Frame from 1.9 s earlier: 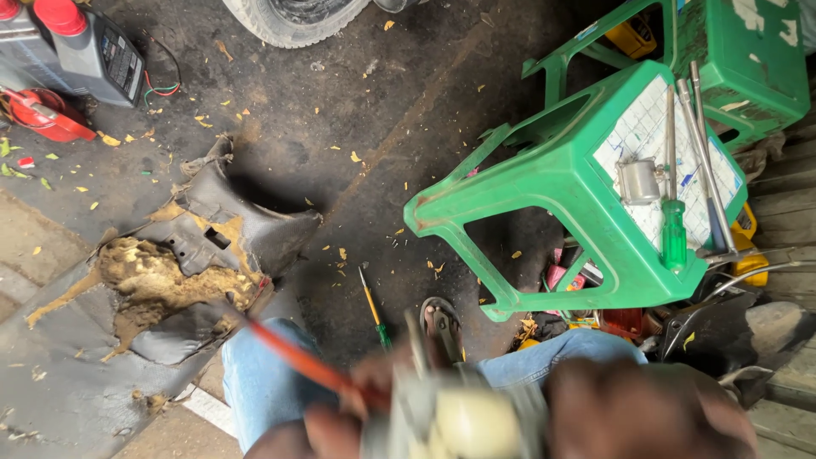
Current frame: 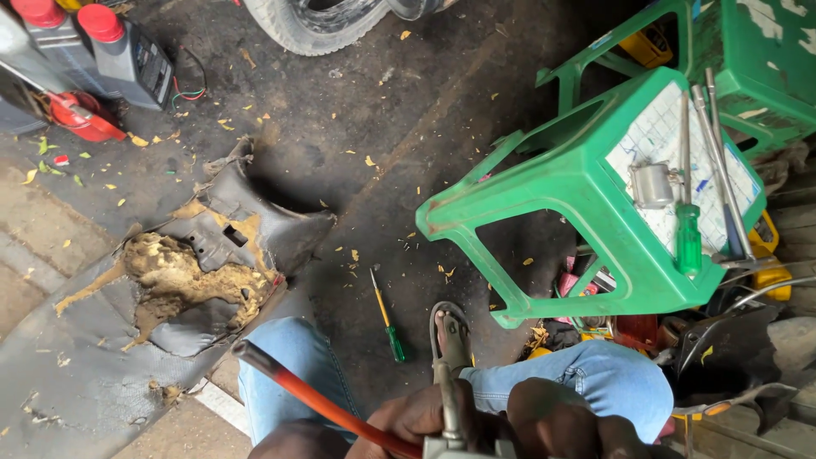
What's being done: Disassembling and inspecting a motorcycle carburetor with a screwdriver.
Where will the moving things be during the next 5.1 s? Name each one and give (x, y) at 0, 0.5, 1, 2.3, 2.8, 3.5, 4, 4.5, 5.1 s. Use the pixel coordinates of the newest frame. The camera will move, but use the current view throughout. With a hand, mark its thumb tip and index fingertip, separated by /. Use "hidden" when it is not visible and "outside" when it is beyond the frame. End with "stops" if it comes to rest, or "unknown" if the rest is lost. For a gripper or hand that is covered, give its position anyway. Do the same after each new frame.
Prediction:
metal carburetor with orange hose: hidden hidden (441, 446) (343, 175) (347, 179) stops
small brass screw: hidden hidden hidden (402, 177) (379, 173) hidden hidden hidden hidden

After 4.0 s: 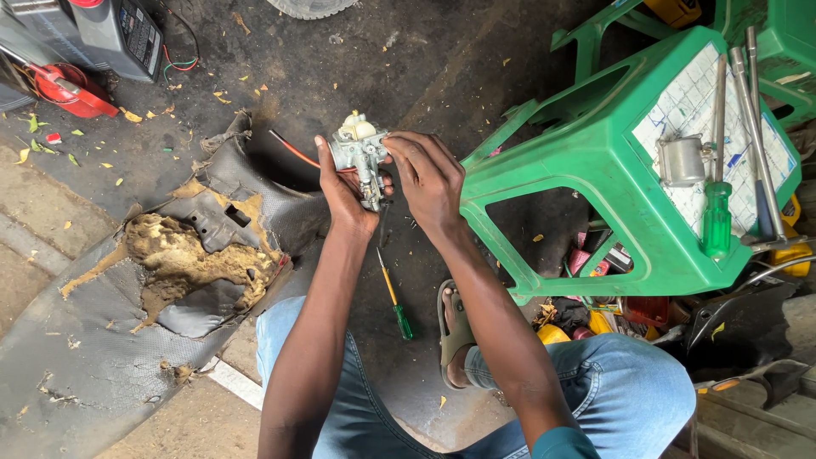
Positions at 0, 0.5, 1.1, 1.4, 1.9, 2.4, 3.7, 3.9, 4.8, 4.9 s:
metal carburetor with orange hose: (360, 153) (361, 152) (359, 156) (358, 153) (358, 154) (355, 154) (322, 150) (317, 148) (313, 143) (314, 141)
yellow-shaft screwdriver with green handle: (394, 297) (394, 297) (394, 297) (394, 297) (394, 297) (394, 297) (394, 297) (388, 296) (392, 187) (398, 192)
left hand: (317, 140)/(373, 141) (318, 140)/(372, 141) (316, 141)/(374, 143) (314, 140)/(373, 143) (314, 139)/(372, 144) (312, 139)/(372, 143) (274, 142)/(336, 137) (265, 141)/(329, 135) (263, 136)/(324, 129) (265, 134)/(324, 128)
right hand: (395, 148)/(389, 134) (392, 149)/(388, 135) (392, 149)/(391, 138) (392, 151)/(390, 137) (391, 151)/(390, 138) (392, 153)/(387, 139) (387, 263)/(390, 259) (383, 301)/(391, 293) (400, 194)/(401, 167) (405, 192)/(407, 160)

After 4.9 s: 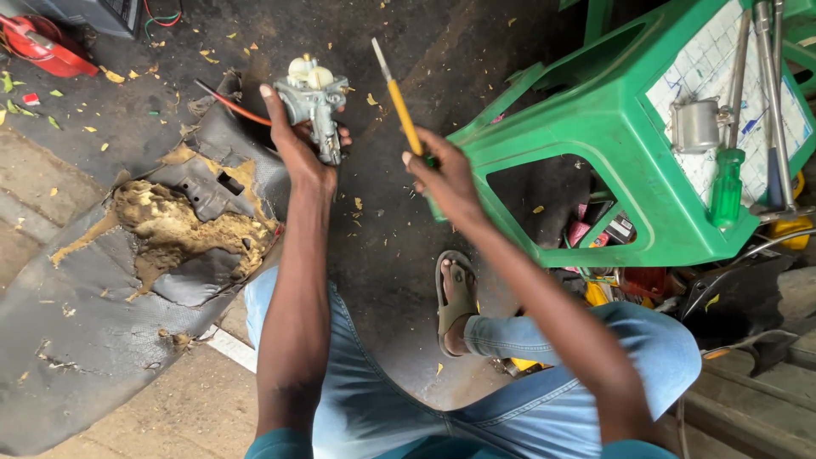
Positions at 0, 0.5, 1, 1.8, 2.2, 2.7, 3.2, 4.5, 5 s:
metal carburetor with orange hose: (314, 102) (329, 104) (332, 111) (337, 112) (338, 113) (335, 110) (334, 111) (324, 108) (321, 107)
yellow-shaft screwdriver with green handle: (412, 135) (455, 177) (427, 160) (413, 163) (428, 158) (441, 158) (448, 163) (443, 165) (435, 166)
left hand: (262, 93)/(324, 88) (281, 89)/(337, 95) (287, 94)/(329, 97) (297, 93)/(336, 98) (299, 93)/(339, 99) (295, 93)/(331, 96) (295, 93)/(333, 96) (283, 93)/(321, 94) (280, 94)/(318, 94)
right hand: (409, 158)/(411, 125) (496, 208)/(484, 166) (486, 204)/(466, 167) (495, 196)/(458, 164) (503, 200)/(460, 163) (504, 203)/(461, 164) (486, 198)/(465, 160) (483, 192)/(495, 163) (485, 191)/(497, 165)

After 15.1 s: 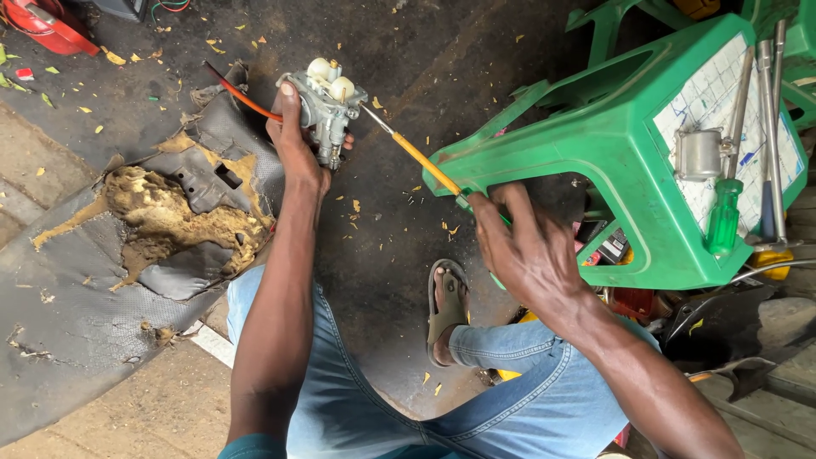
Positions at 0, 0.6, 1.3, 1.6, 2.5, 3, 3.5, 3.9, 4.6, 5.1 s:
right hand: (481, 220)/(484, 191) (480, 215)/(486, 189) (476, 213)/(487, 189) (479, 215)/(485, 193) (477, 214)/(486, 190) (476, 216)/(488, 192) (480, 214)/(486, 181) (473, 212)/(482, 186) (474, 215)/(484, 187) (480, 208)/(487, 175)

